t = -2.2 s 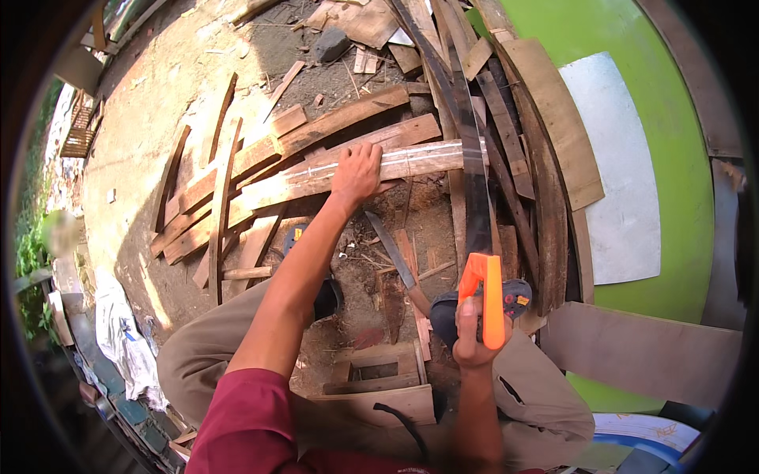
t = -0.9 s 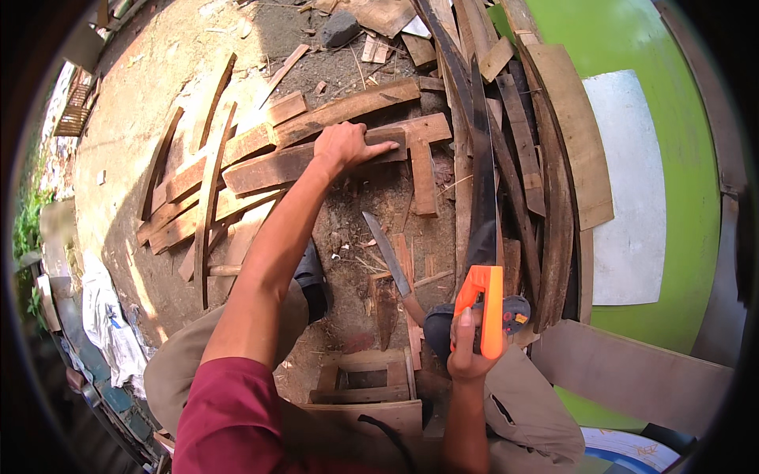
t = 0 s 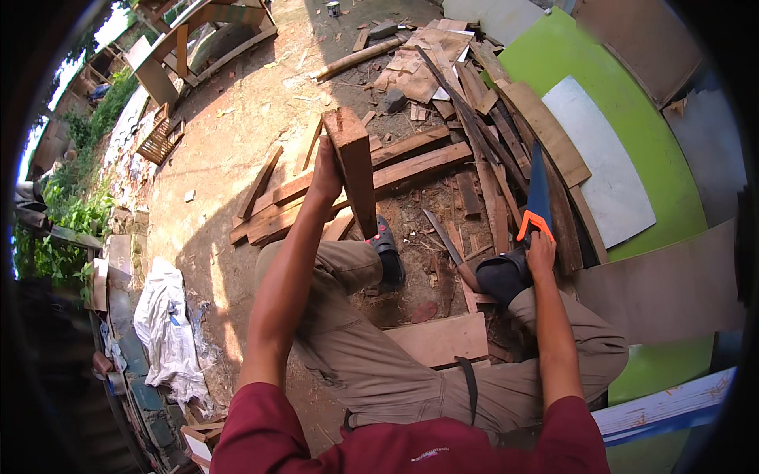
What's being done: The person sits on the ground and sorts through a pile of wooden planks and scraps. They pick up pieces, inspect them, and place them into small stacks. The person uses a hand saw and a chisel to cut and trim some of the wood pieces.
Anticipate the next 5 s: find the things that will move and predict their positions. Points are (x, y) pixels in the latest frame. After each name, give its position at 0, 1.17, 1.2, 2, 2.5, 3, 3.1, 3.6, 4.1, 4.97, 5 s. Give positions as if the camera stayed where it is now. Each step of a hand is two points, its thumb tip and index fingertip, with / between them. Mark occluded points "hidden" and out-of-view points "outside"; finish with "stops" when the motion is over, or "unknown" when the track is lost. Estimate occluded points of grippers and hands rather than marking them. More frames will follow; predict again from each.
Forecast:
hand saw with orange handle: (537, 201) (499, 185) stops
wooden beam with white paint stripes: (355, 166) (335, 162) (341, 170) (348, 198) (336, 201) (350, 202) (351, 199) (360, 193) (344, 181) (347, 192) (347, 191)
machete with wooden handle: (452, 250) (448, 250) (448, 251) (443, 219) (424, 172) (429, 172) (432, 172) (437, 171) (421, 166) (397, 163) (396, 163)
long thin wooden slat: (316, 189) (316, 189) (316, 189) (316, 189) (316, 189) (318, 189) (318, 188) (272, 192) (282, 189) stops
left hand: (310, 136)/(356, 141) (329, 116)/(343, 141) (340, 125)/(348, 151) (394, 169)/(380, 184) (326, 211)/(309, 199) (313, 235)/(301, 235) (308, 237)/(296, 234) (308, 214)/(286, 200) (365, 185)/(363, 166) (377, 193)/(364, 179) (377, 193)/(363, 179)
right hand: (526, 248)/(534, 236) (456, 262)/(464, 260) (457, 268)/(465, 266) (445, 243)/(452, 245) (406, 197)/(416, 200) (407, 180)/(411, 185) (410, 177)/(415, 181) (416, 176)/(421, 181) (409, 191)/(413, 196) (403, 192)/(411, 191) (402, 191)/(409, 190)

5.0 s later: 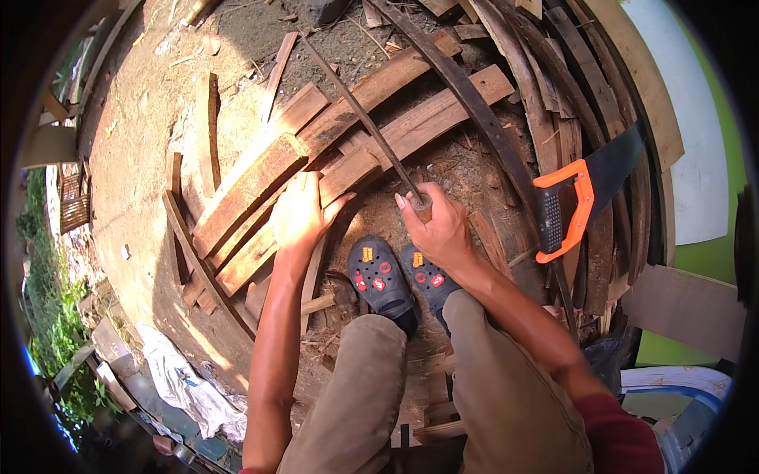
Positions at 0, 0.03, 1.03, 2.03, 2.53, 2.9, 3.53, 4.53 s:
machete with wooden handle: (371, 128) (368, 129) (366, 132) (373, 135) (372, 153) stops

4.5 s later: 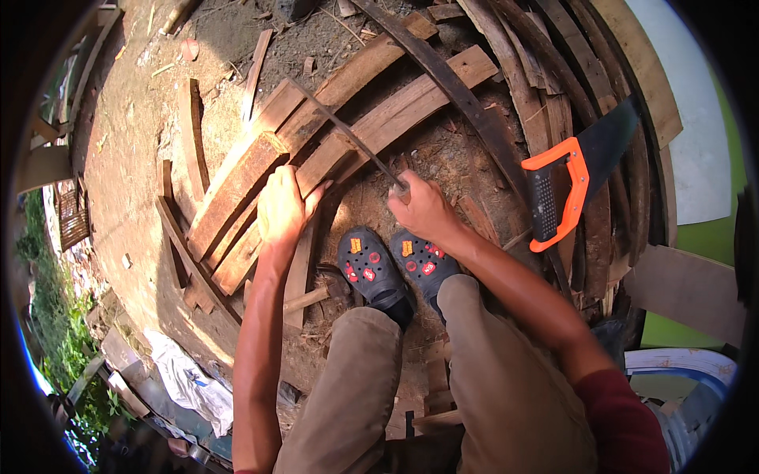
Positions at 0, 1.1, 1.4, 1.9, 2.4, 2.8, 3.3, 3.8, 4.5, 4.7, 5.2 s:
machete with wooden handle: (352, 140) (354, 139) (353, 143) (358, 117) (391, 134) (371, 153) (358, 143) (358, 114) (360, 121) (366, 147) (387, 129)
left hand: (325, 186)/(291, 169) (323, 183)/(289, 169) (322, 186)/(287, 168) (323, 185)/(289, 172) (318, 191)/(300, 166) (330, 191)/(297, 157) (335, 193)/(305, 156) (334, 193)/(304, 157) (332, 192)/(303, 157) (332, 192)/(302, 157) (324, 183)/(296, 154)
right hand: (392, 197)/(399, 183) (397, 199)/(407, 182) (394, 201)/(401, 185) (395, 195)/(401, 179) (412, 200)/(426, 192) (394, 206)/(406, 193) (393, 196)/(403, 186) (396, 189)/(404, 179) (401, 202)/(408, 195) (405, 201)/(413, 193) (408, 200)/(418, 190)

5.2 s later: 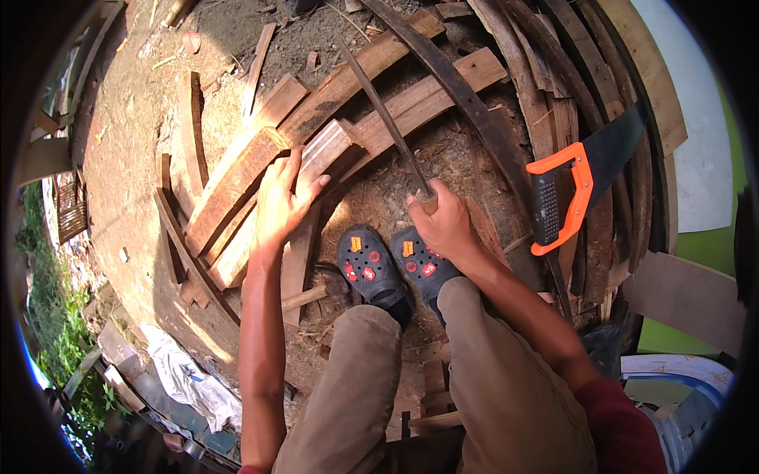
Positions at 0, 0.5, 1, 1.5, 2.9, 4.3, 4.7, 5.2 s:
machete with wooden handle: (391, 128) (368, 142) (378, 137) (381, 138) (355, 118) (365, 157) (361, 144) (365, 129)
left hand: (326, 180)/(298, 151) (311, 170)/(299, 152) (315, 171)/(298, 154) (337, 198)/(291, 151) (340, 183)/(316, 167) stops
right hand: (410, 200)/(421, 190) (396, 208)/(407, 197) (402, 202)/(415, 190) (407, 207)/(418, 197) (393, 194)/(401, 185) (399, 210)/(410, 205) (404, 203)/(412, 191) (398, 207)/(406, 191)

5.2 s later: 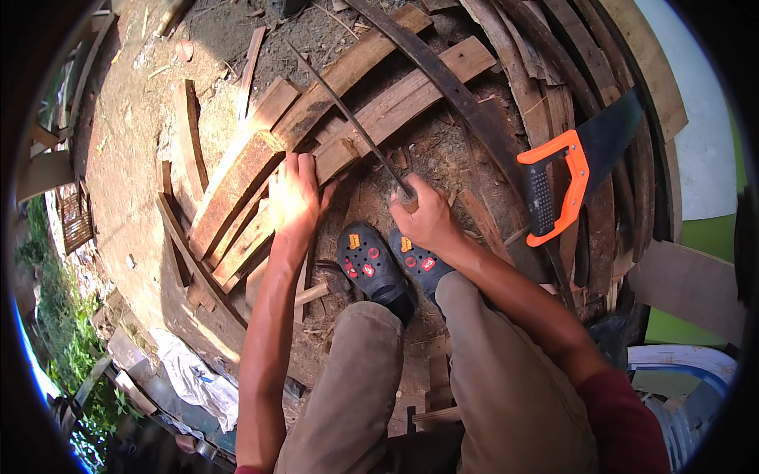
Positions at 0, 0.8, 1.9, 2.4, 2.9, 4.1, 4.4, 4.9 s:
wooden beam with white paint stripes: (287, 205) (279, 198) (282, 196) (282, 203) (278, 198) (362, 245) (385, 239) (379, 219)
machete with wooden handle: (357, 128) (406, 141) (385, 156) (398, 156) (412, 146) (356, 185) stops
plain tapered wooden beam: (302, 278) (302, 278) (302, 278) (302, 278) (302, 278) (302, 278) (302, 278) (276, 267)
left hand: (331, 186)/(309, 165) (315, 160)/(289, 140) (304, 176)/(288, 155) (308, 173)/(304, 159) (298, 169)/(303, 168) (388, 272)/(355, 204) (283, 250)/(260, 234) (317, 268)/(283, 259)
right hand: (393, 204)/(402, 187) (425, 203)/(440, 189) (415, 209)/(431, 197) (436, 219)/(450, 212) (432, 207)/(449, 196) (397, 259)/(396, 194) (462, 228)/(458, 149) (409, 254)/(429, 116)

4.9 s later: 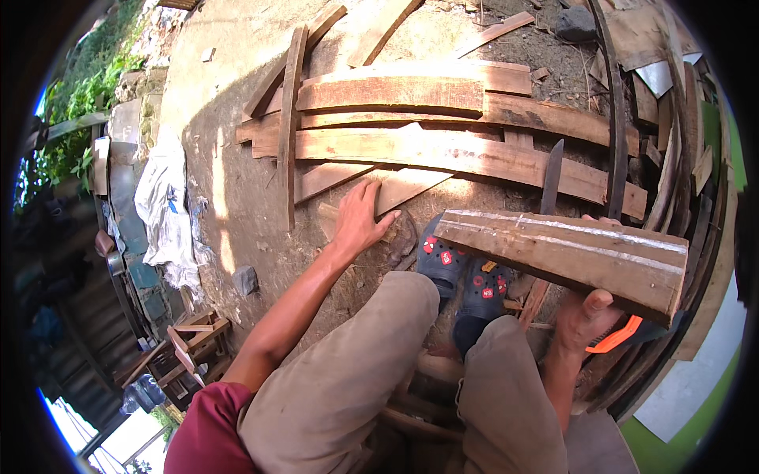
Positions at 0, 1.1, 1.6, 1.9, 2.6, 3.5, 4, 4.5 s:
wooden beam with white paint stripes: (563, 255) (563, 255) (581, 267) hidden outside (473, 470) (481, 404) (470, 457)
plain tapered wooden beam: (401, 190) (388, 197) (382, 168) (336, 87) outside outside (425, 436) (434, 442)
left hand: (397, 214)/(375, 180) (362, 233)/(361, 183) (332, 262)/(342, 195) (267, 292)/(383, 173) outside outside outside/(469, 438) outside/(452, 432)
right hand: (602, 304)/(628, 230) (572, 265)/(624, 238) (569, 277)/(609, 243) unknown

